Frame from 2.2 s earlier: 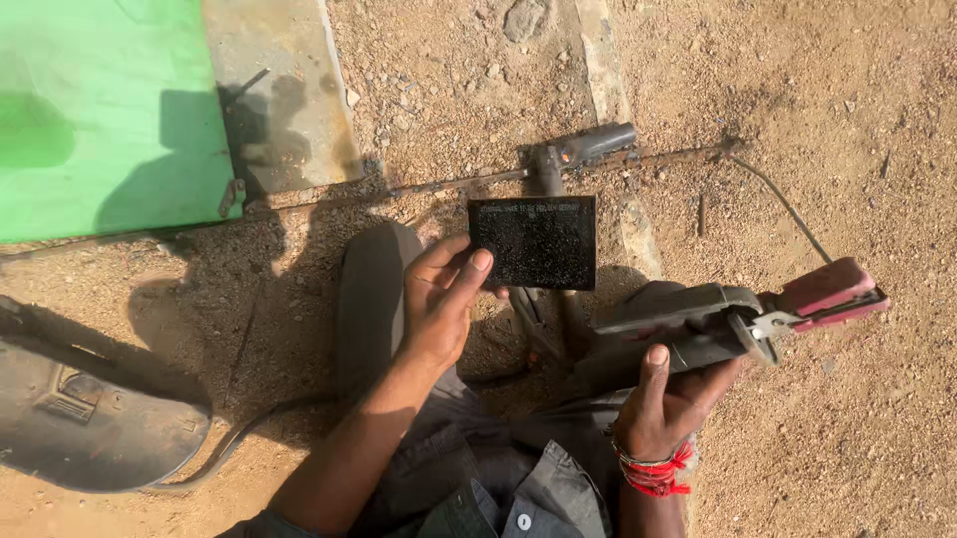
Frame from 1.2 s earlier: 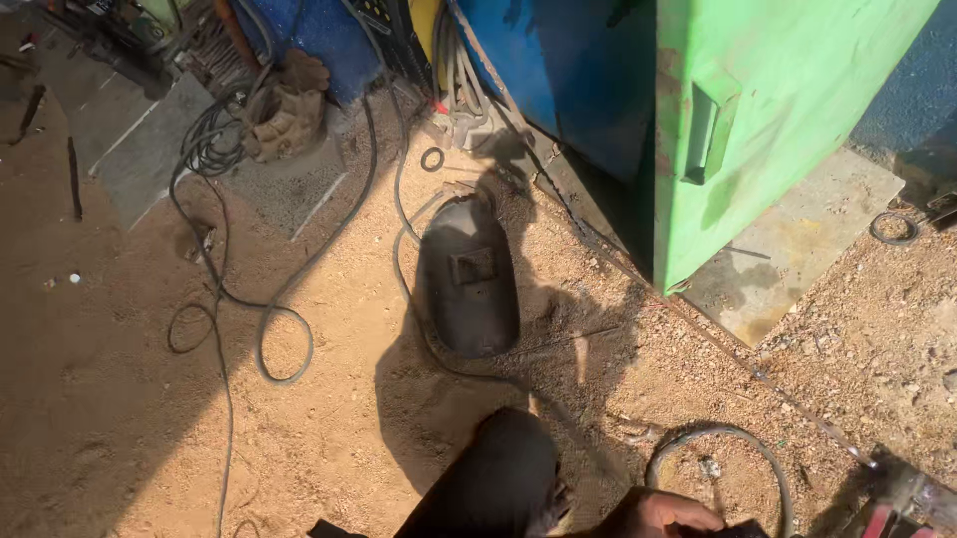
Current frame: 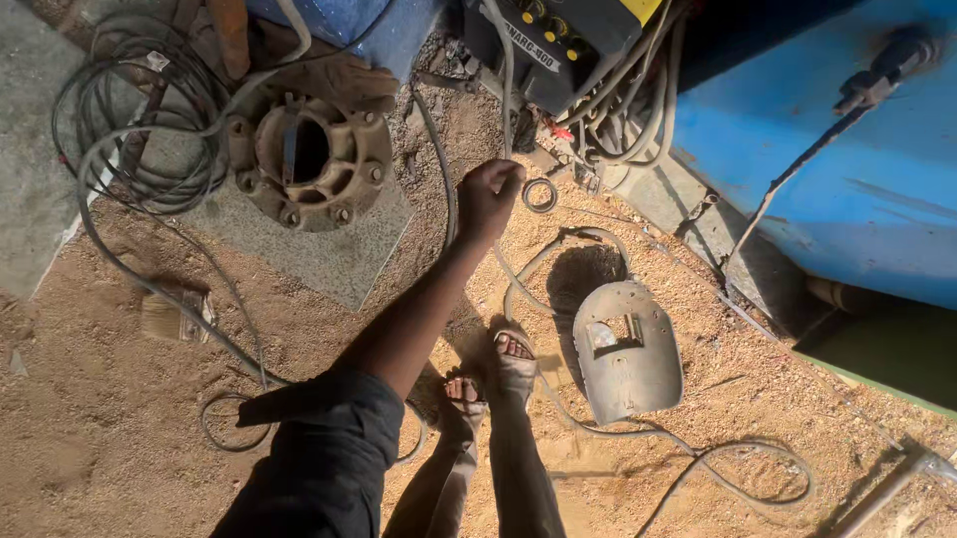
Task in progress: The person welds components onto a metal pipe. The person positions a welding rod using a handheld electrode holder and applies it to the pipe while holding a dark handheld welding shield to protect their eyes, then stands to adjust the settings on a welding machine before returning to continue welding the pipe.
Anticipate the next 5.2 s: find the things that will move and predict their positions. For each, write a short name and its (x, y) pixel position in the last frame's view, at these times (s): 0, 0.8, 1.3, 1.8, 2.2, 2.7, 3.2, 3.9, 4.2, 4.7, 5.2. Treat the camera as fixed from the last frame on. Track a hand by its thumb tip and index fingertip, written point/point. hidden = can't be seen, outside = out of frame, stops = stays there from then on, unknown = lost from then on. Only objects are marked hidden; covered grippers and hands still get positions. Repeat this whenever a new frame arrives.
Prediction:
dark rectangular welding glass: hidden hidden hidden hidden (670, 521) (692, 440) (787, 346) outside outside outside outside
red and black electrode holder with rod: hidden hidden hidden hidden (723, 495) (842, 500) outside outside outside outside outside
left hand: (523, 169)/(522, 168) (559, 39)/(549, 35) (543, 5)/outside (596, 456)/(594, 434) (644, 521)/(640, 491) (678, 441)/(672, 440) (772, 342)/(772, 338) outside outside outside outside
right hand: (744, 461)/(760, 447) (734, 440)/(752, 424) (739, 430)/(759, 412) (691, 461)/(713, 444) (702, 533)/(724, 509) (830, 535)/(874, 515) outside outside (954, 453)/outside (949, 444)/outside outside

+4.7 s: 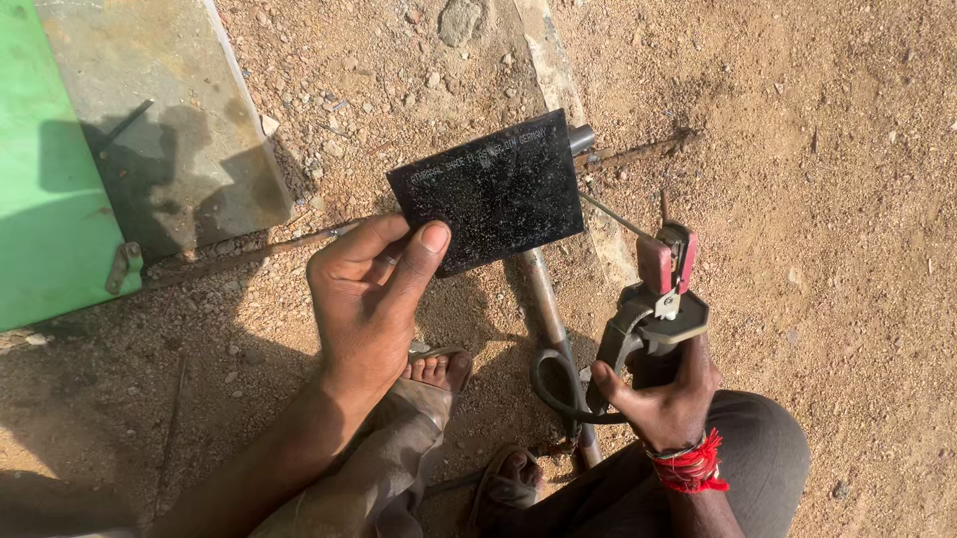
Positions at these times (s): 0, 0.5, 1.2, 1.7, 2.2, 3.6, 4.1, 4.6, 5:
dark rectangular welding glass: (487, 191) (536, 249) (476, 184) (553, 262) (463, 171) (471, 179) (547, 257) (326, 161) (232, 214)
red and black electrode holder with rod: (658, 317) (692, 333) (667, 321) (662, 319) (673, 319) (666, 314) (659, 308) (571, 246) (284, 89)
left hand: (439, 236)/(445, 229) (477, 269)/(483, 268) (427, 236)/(435, 225) (492, 280)/(498, 285) (416, 230)/(420, 215) (424, 230)/(428, 211) (488, 275)/(494, 283) (267, 221)/(278, 226) (161, 272)/(185, 252)
right hand: (598, 359)/(661, 300) (607, 374)/(679, 312) (597, 366)/(662, 309) (594, 364)/(655, 308) (594, 362)/(659, 307) (587, 357)/(646, 303) (582, 357)/(645, 304) (527, 288)/(557, 226) (323, 159)/(340, 81)

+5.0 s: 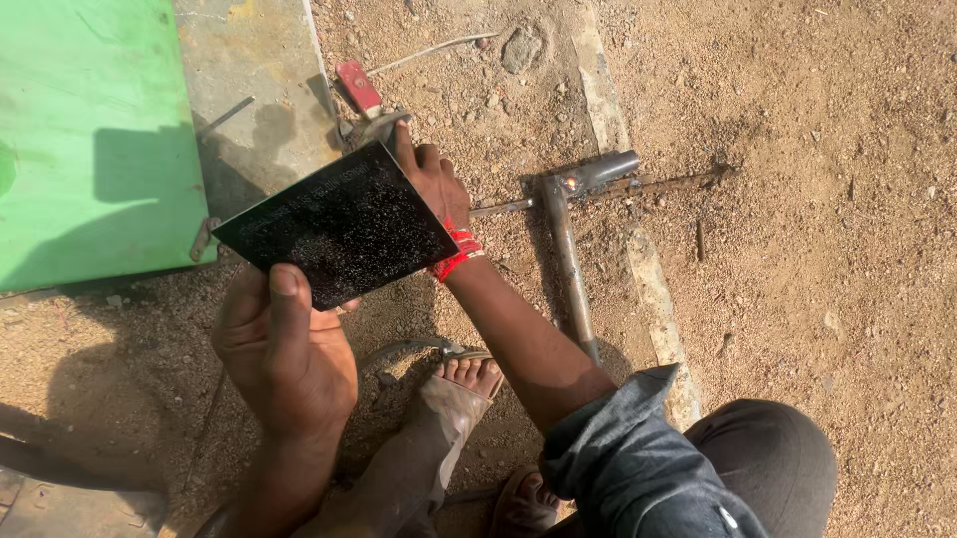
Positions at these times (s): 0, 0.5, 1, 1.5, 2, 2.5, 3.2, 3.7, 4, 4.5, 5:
dark rectangular welding glass: (338, 226) (359, 212) (466, 208) (483, 187) (469, 127) (401, 98) (398, 78) (713, 287) (730, 200) (752, 247) (737, 213)
L-shaped metal pipe: (573, 291) (573, 291) (604, 319) (660, 300) outside outside outside outside outside outside outside
left hand: (284, 268)/(301, 253) (306, 259)/(312, 314) (418, 239)/(430, 228) (425, 217)/(434, 205) (415, 160)/(422, 156) (393, 86)/(386, 87) (345, 15)/(338, 8) (674, 269)/(674, 224) (716, 182)/(703, 132) (743, 230)/(740, 178) (728, 197)/(712, 147)
right hand: (387, 191)/(407, 126) (566, 330)/(588, 315) (581, 373)/(601, 370) (623, 342)/(636, 354) (825, 275)/(834, 292) (851, 253)/(859, 261) (927, 309)/(907, 328) outside outside outside outside

